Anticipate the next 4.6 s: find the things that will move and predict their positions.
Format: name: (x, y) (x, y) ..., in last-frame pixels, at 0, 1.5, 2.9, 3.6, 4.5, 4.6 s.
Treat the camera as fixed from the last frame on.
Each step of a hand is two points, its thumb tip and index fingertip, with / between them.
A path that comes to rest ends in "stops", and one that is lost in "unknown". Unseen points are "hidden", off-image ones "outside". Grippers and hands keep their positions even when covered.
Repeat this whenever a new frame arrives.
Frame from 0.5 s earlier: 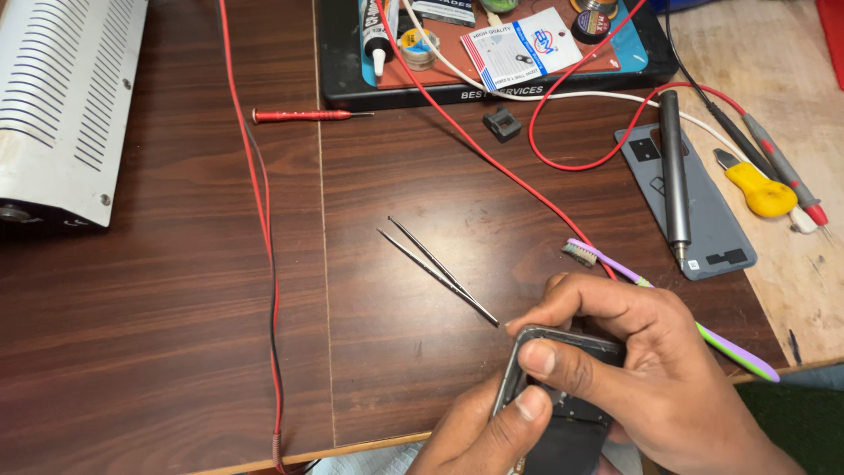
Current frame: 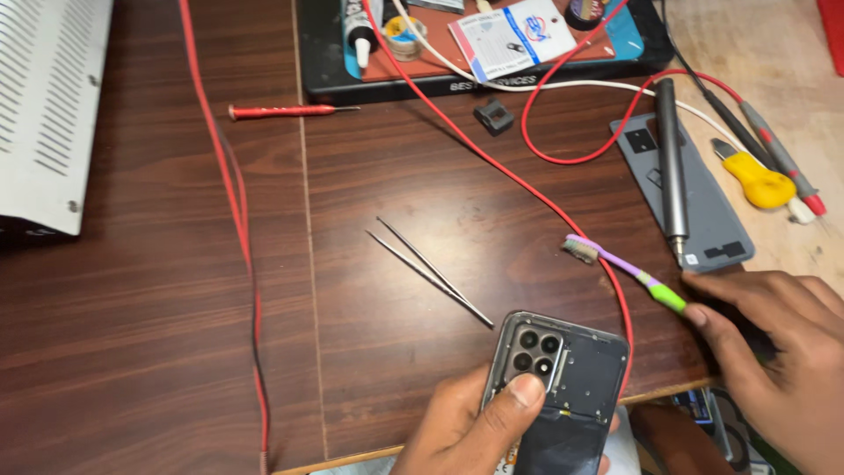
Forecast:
smartphone with back cover removed: (551, 416) (544, 418) (542, 425) (528, 428) (508, 351) (514, 348)
purple and green toothbrush: (666, 296) (652, 340) (668, 342) outside (781, 236) (781, 236)
left hand: (530, 380)/(584, 380) (530, 377)/(538, 340) (535, 401)/(542, 361) (520, 379)/(534, 347) (482, 311)/(498, 286) (484, 310)/(499, 287)
right hand: (694, 309)/(694, 272) (647, 349)/(649, 312) (655, 374)/(661, 346) outside (596, 433)/(571, 365) (605, 428)/(573, 365)

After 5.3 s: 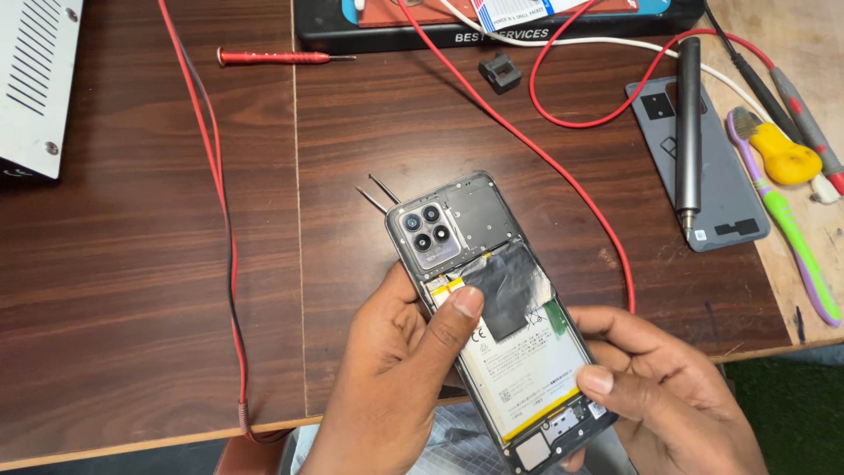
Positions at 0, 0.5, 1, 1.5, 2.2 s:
smartphone with back cover removed: (498, 323) (485, 290) (470, 303) (645, 216) (471, 244)
metal tweezers: (382, 201) (382, 201) (382, 201) (410, 211) (329, 173)
left hand: (468, 299)/(483, 266) (462, 298)/(462, 250) (434, 315)/(443, 268) (528, 339)/(489, 247) (427, 234)/(429, 204)
right hand: (590, 366)/(558, 325) (502, 394)/(543, 255) (557, 334)/(533, 298) (645, 289)/(671, 171) (524, 250)/(503, 226)

